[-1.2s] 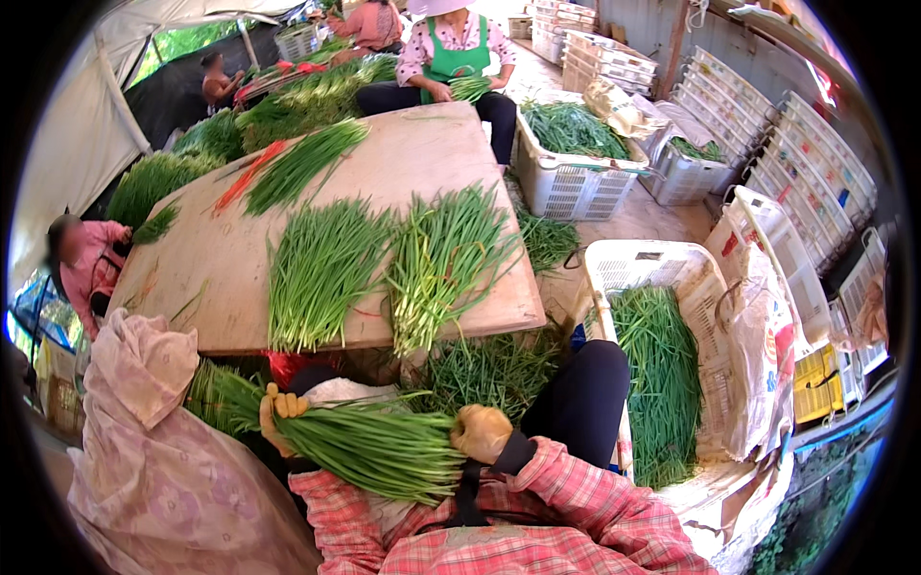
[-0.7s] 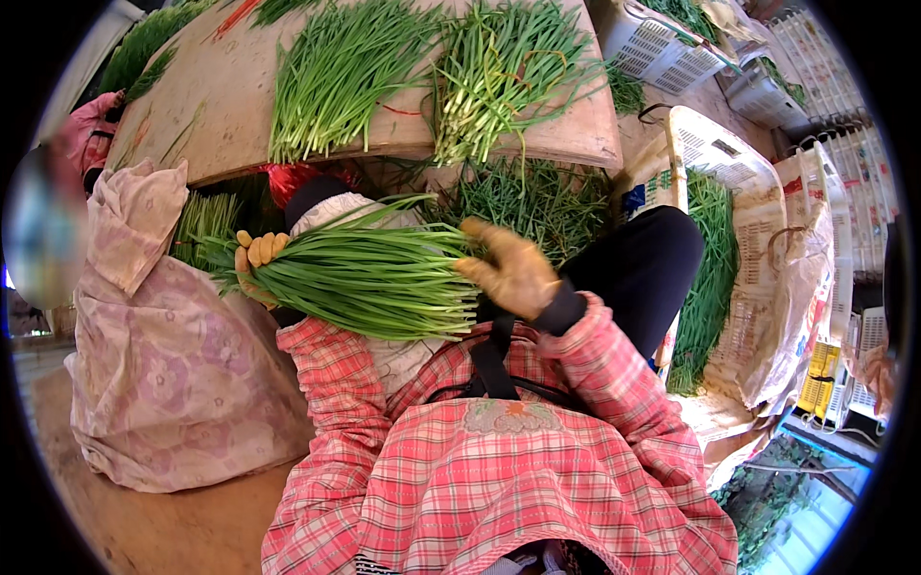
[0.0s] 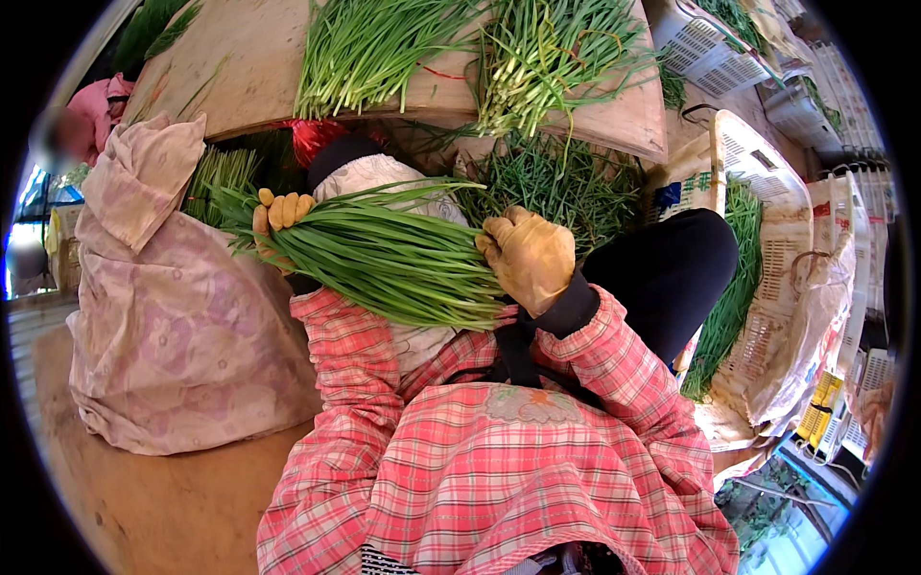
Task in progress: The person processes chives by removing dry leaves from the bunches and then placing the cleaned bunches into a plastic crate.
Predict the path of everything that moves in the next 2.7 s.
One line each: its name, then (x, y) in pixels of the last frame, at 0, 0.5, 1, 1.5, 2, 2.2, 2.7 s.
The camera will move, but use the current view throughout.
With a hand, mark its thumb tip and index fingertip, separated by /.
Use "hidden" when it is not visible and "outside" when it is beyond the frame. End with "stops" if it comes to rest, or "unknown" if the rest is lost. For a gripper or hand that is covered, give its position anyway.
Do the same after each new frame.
bunch of green chives: (383, 256) (390, 258) (384, 268) (391, 281) (389, 278) (386, 281) (379, 295)
left hand: (258, 210)/(264, 189) (257, 214)/(259, 193) (262, 252)/(264, 245) (247, 209)/(254, 221) (252, 222)/(260, 227) (247, 219)/(256, 226) (229, 240)/(238, 245)
right hand: (484, 243)/(492, 227) (587, 255)/(595, 254) (551, 262)/(559, 259) (432, 235)/(430, 197) (443, 236)/(444, 177) (417, 249)/(406, 220) (426, 257)/(413, 225)

